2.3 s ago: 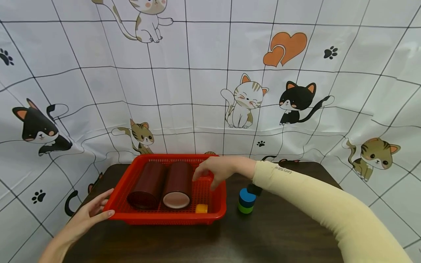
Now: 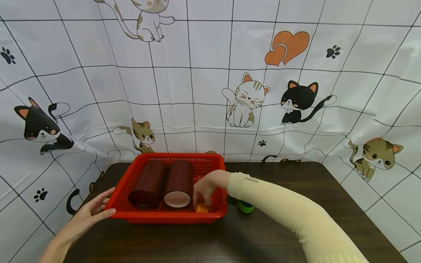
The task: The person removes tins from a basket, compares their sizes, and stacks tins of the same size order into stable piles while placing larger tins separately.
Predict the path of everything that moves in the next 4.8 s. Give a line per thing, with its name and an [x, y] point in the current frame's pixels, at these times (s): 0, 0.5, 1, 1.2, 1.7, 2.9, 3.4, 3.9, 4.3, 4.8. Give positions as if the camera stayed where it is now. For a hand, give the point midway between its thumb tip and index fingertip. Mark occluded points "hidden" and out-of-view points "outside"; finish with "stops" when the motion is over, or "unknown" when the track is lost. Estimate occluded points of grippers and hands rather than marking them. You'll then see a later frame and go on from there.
small orange tin: [202, 209] [200, 192] [203, 175] [209, 170] [223, 163] [245, 166] [248, 164] [249, 171] stops
right hand: [200, 209] [200, 190] [201, 173] [206, 168] [220, 161] [241, 161] [244, 164] [246, 171] stops

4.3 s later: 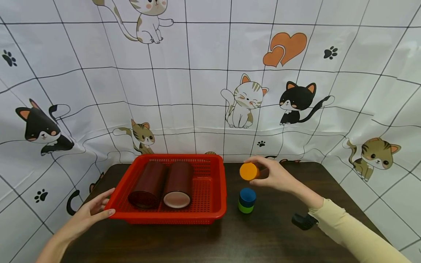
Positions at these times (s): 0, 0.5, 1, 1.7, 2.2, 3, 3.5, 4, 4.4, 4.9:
small orange tin: [249, 172] [249, 172] [250, 177] [249, 185] [248, 189] stops
right hand: [245, 172] [245, 172] [246, 177] [246, 184] [245, 187] stops

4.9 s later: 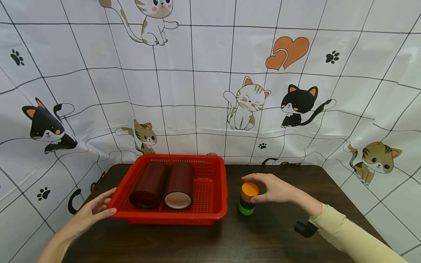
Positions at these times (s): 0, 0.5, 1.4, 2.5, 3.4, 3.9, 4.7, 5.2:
right hand: [243, 188] [233, 175] [205, 168] [180, 179] [175, 193] [174, 196] [175, 199] [175, 200]

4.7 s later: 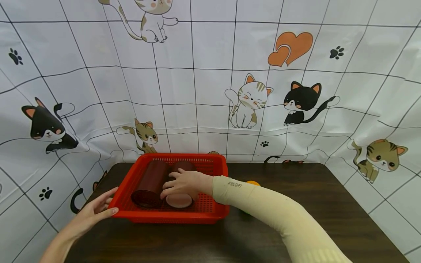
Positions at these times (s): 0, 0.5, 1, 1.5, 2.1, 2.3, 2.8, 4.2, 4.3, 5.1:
large maroon tin with white lid: [181, 186] [183, 186] [181, 186] [179, 188] [180, 186] [181, 185] [183, 182] [209, 159] [213, 156] [245, 150]
right hand: [177, 198] [177, 199] [175, 195] [175, 186] [177, 181] [178, 180] [180, 177] [206, 149] [211, 146] [242, 140]

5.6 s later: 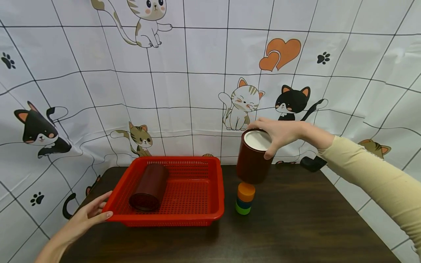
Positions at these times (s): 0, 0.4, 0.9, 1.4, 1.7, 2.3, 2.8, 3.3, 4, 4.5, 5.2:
large maroon tin with white lid: [255, 156] [266, 157] [277, 165] [280, 174] [280, 177] [279, 189] [280, 195] stops
right hand: [252, 144] [265, 146] [274, 153] [279, 164] [279, 168] [279, 179] [278, 183] stops

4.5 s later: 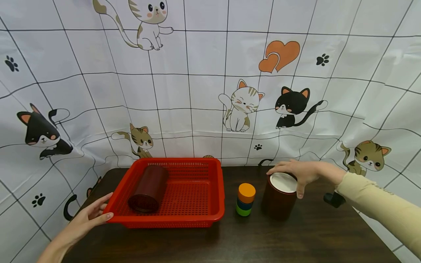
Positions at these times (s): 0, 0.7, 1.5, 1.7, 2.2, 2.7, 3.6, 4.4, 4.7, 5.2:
right hand: [279, 185] [278, 184] [279, 184] [276, 181] [260, 164] [230, 156] [188, 160] [157, 174] [150, 185] [143, 196]

